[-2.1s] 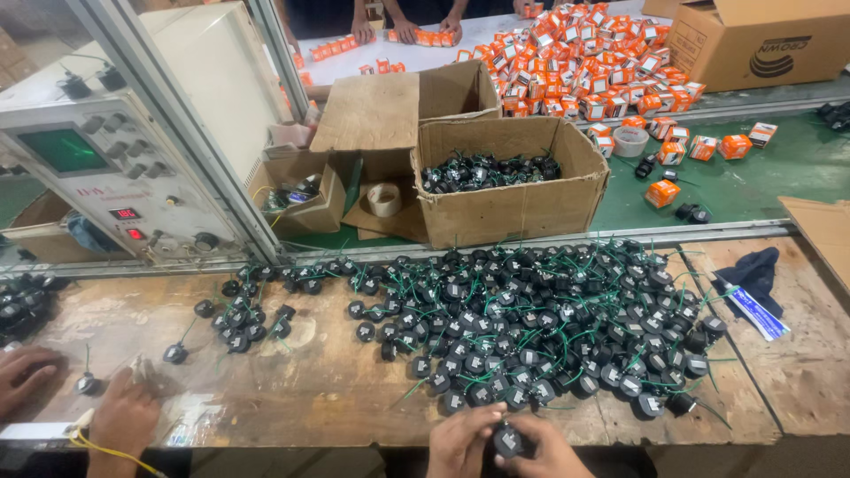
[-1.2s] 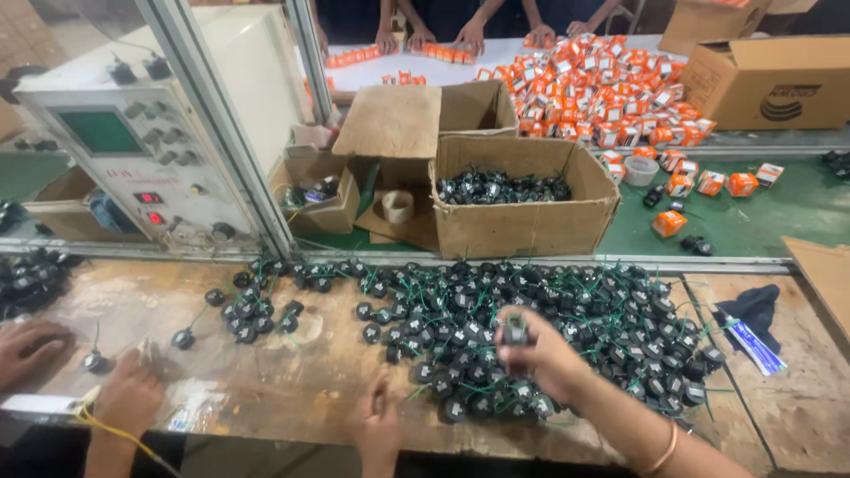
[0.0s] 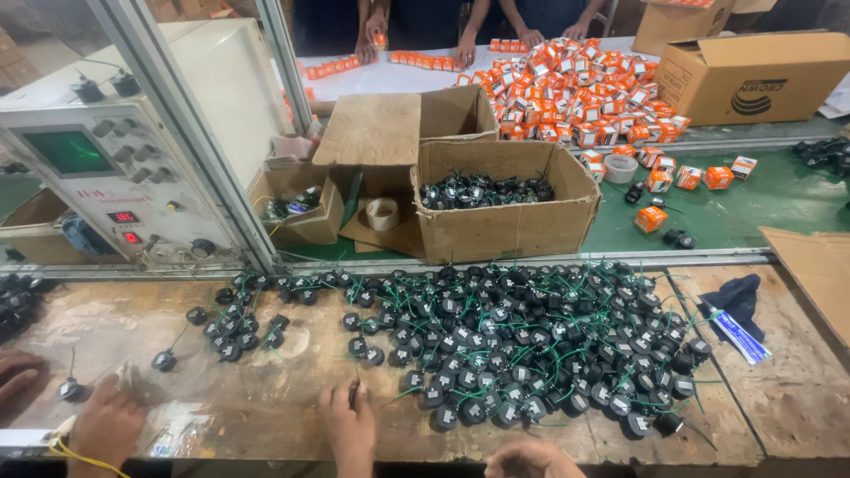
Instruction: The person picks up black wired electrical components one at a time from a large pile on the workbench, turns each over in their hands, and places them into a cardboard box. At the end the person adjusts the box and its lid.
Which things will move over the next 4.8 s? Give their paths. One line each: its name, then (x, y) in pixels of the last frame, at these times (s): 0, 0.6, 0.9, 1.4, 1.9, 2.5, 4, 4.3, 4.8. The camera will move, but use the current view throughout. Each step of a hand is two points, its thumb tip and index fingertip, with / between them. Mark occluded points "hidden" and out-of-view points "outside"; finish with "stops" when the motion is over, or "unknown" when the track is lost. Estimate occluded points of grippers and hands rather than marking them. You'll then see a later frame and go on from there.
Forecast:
black wired component: (355, 394) (448, 440) (502, 467) (501, 466) (490, 457) (498, 449) (499, 444) (491, 451) (491, 453)
black wired component: hidden hidden hidden hidden hidden (408, 377) (395, 406) (472, 437) (467, 421)
left hand: (362, 388)/(353, 379) (502, 453)/(502, 442) (505, 457)/(482, 450) (402, 418)/(382, 396) (410, 378)/(405, 370) (480, 432)/(485, 423) (398, 395)/(402, 387) (486, 427)/(487, 418) (460, 437)/(447, 426)
right hand: outside/(492, 460) (505, 445)/(489, 423) (504, 471)/(491, 445) outside/(481, 452) (484, 469)/(471, 456) (489, 470)/(478, 430) (485, 465)/(472, 435) (482, 473)/(477, 431) (470, 475)/(473, 445)

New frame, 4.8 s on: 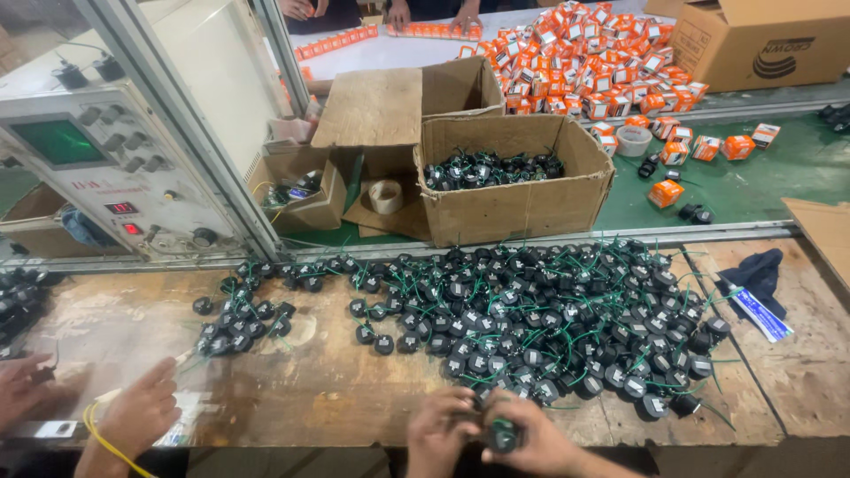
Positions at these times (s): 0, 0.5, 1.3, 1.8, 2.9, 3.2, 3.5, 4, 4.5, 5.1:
black wired component: (502, 434) (484, 167) hidden hidden hidden hidden hidden hidden hidden hidden
black wired component: hidden (448, 371) (478, 409) (498, 424) (497, 428) (499, 438) (501, 438) (504, 435) (494, 168) hidden
black wired component: hidden hidden hidden hidden hidden hidden hidden hidden (387, 354) (405, 362)
left hand: (471, 418)/(458, 407) (456, 390)/(452, 377) (467, 393)/(468, 382) (499, 419)/(489, 412) (333, 366)/(343, 297) (341, 395)/(338, 315) (330, 385)/(354, 312) (388, 329)/(350, 299) (397, 351)/(383, 333) (422, 358)/(421, 353)
right hand: (482, 456)/(484, 427) (479, 152)/(482, 135) (491, 436)/(479, 382) (487, 428)/(477, 403) (492, 435)/(483, 429) (491, 448)/(484, 435) (492, 448)/(484, 437) (491, 444)/(482, 435) (494, 171)/(490, 146) (489, 446)/(475, 388)

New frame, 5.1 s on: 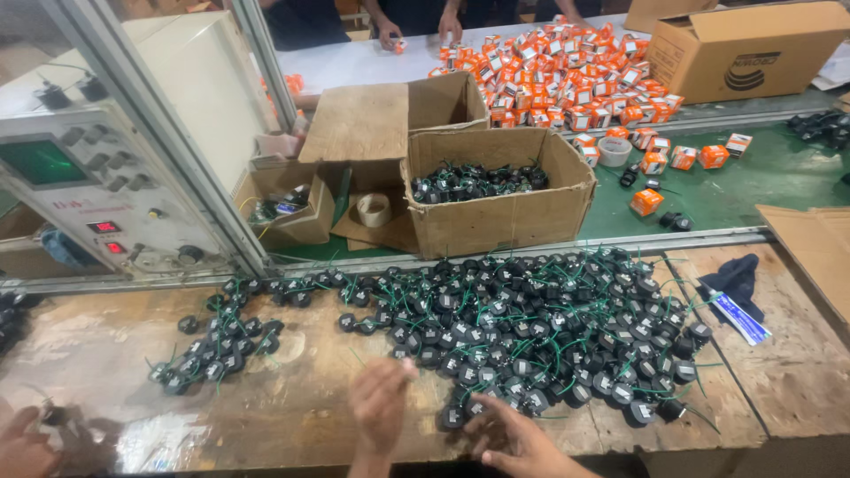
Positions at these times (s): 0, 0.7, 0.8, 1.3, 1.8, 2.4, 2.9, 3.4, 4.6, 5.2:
black wired component: (396, 376) (482, 450) (480, 445) (483, 453) hidden hidden (468, 467) (479, 428) (491, 458) (482, 432)
black wired component: hidden hidden hidden hidden hidden hidden hidden hidden (363, 398) (350, 412)
left hand: (413, 371)/(412, 366) (486, 440)/(469, 436) (477, 452)/(461, 435) (293, 296)/(266, 281) (415, 334)/(395, 317) (391, 339)/(373, 328) (346, 415)/(347, 394) (468, 402)/(472, 394) (379, 393)/(367, 386) (404, 401)/(425, 395)
right hand: (482, 458)/(467, 399) (473, 464)/(472, 444) (472, 467)/(471, 441) (480, 461)/(465, 452) (435, 467)/(423, 463) (430, 450)/(410, 434) outside/(444, 471) (468, 456)/(457, 426) (479, 468)/(461, 458) (479, 461)/(463, 412)

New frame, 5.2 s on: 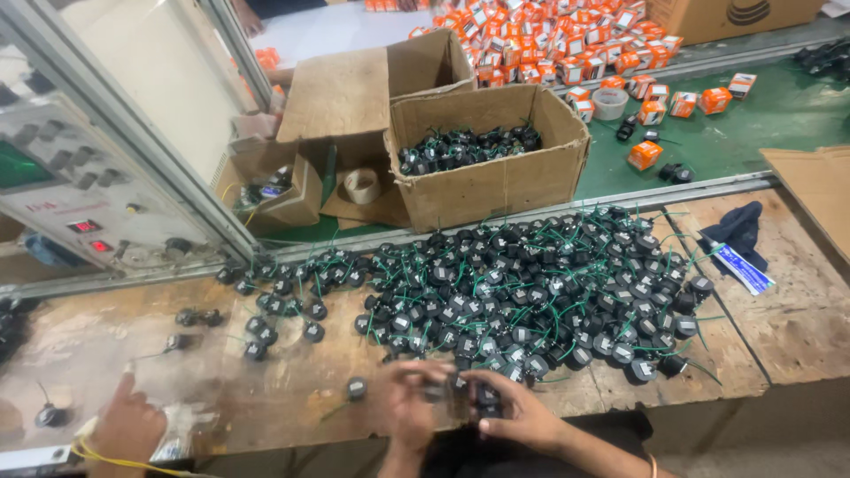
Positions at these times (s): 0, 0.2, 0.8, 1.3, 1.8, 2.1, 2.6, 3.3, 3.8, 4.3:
black wired component: (487, 398) (491, 401) (489, 413) (500, 410) (513, 437) (518, 429) (509, 415) (500, 426) (505, 200) hidden
black wired component: (356, 389) (356, 389) (356, 389) (356, 389) (363, 381) (364, 378) (482, 413) (477, 426) hidden hidden
left hand: (408, 375)/(428, 367) (475, 379)/(480, 374) (451, 418)/(442, 407) (441, 404)/(429, 395) (363, 397)/(344, 379) (336, 405)/(337, 398) (484, 375)/(478, 372) (474, 427)/(459, 416) (398, 376)/(403, 354) (366, 360)/(359, 350)
right hand: (486, 425)/(468, 380) (486, 423)/(474, 396) (476, 439)/(478, 412) (479, 431)/(489, 408) (488, 463)/(502, 439) (492, 458)/(505, 432) (483, 435)/(484, 391) (476, 447)/(471, 414) (487, 217)/(490, 191) (472, 202)/(469, 190)

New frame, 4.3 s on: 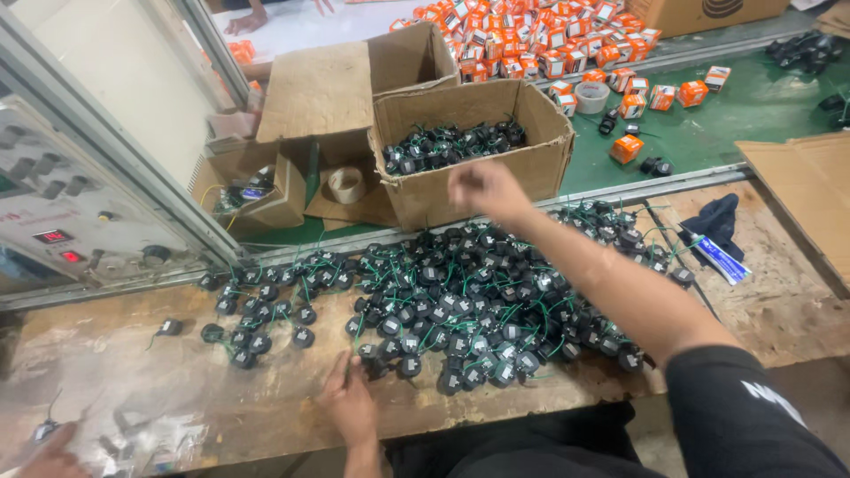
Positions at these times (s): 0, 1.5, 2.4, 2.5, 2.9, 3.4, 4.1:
black wired component: (351, 373) (358, 387) (467, 419) (463, 426) (481, 410) (487, 415) (499, 426)
black wired component: hidden hidden (404, 366) (404, 366) (412, 372) (472, 401) hidden
left hand: (357, 360)/(349, 351) (371, 371)/(361, 360) (466, 408)/(450, 398) (462, 413)/(442, 401) (422, 376)/(407, 363) (478, 396)/(472, 385) (473, 410)/(465, 411)
right hand: (459, 199)/(455, 187) (465, 234)/(458, 201) (467, 435)/(460, 412) (466, 441)/(460, 418) (482, 421)/(467, 394) (476, 432)/(468, 376) (487, 448)/(485, 423)

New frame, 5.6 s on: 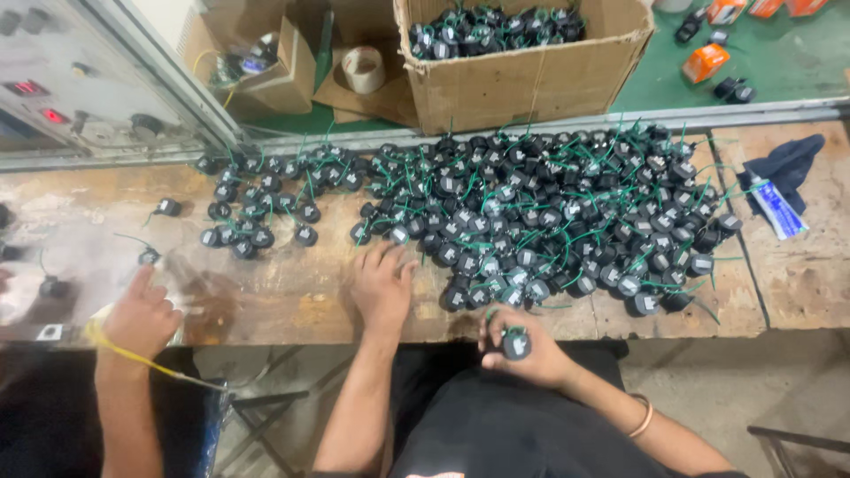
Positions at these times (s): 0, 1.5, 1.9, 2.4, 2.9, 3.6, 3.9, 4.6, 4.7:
black wired component: (515, 344) outside hidden hidden hidden hidden hidden hidden hidden
black wired component: hidden hidden (359, 264) (501, 334) (495, 345) (494, 345) (494, 342) (485, 342) (479, 343)
black wired component: hidden (368, 219) (368, 219) (368, 219) (368, 219) (367, 216) (355, 236) (383, 263) (383, 263)
left hand: (412, 266)/(400, 253) (373, 249)/(354, 223) (374, 259)/(361, 244) (495, 319)/(501, 312) (406, 282)/(403, 272) (368, 244)/(372, 216) (347, 231)/(346, 222) (485, 329)/(468, 322) (475, 323)/(460, 319)
right hand: (484, 365)/(502, 347) (519, 21)/outside (503, 96)/(504, 83) (492, 350)/(482, 321) (473, 359)/(478, 338) (478, 356)/(468, 333) (477, 355)/(467, 330) (473, 360)/(477, 332) (472, 362)/(473, 331)

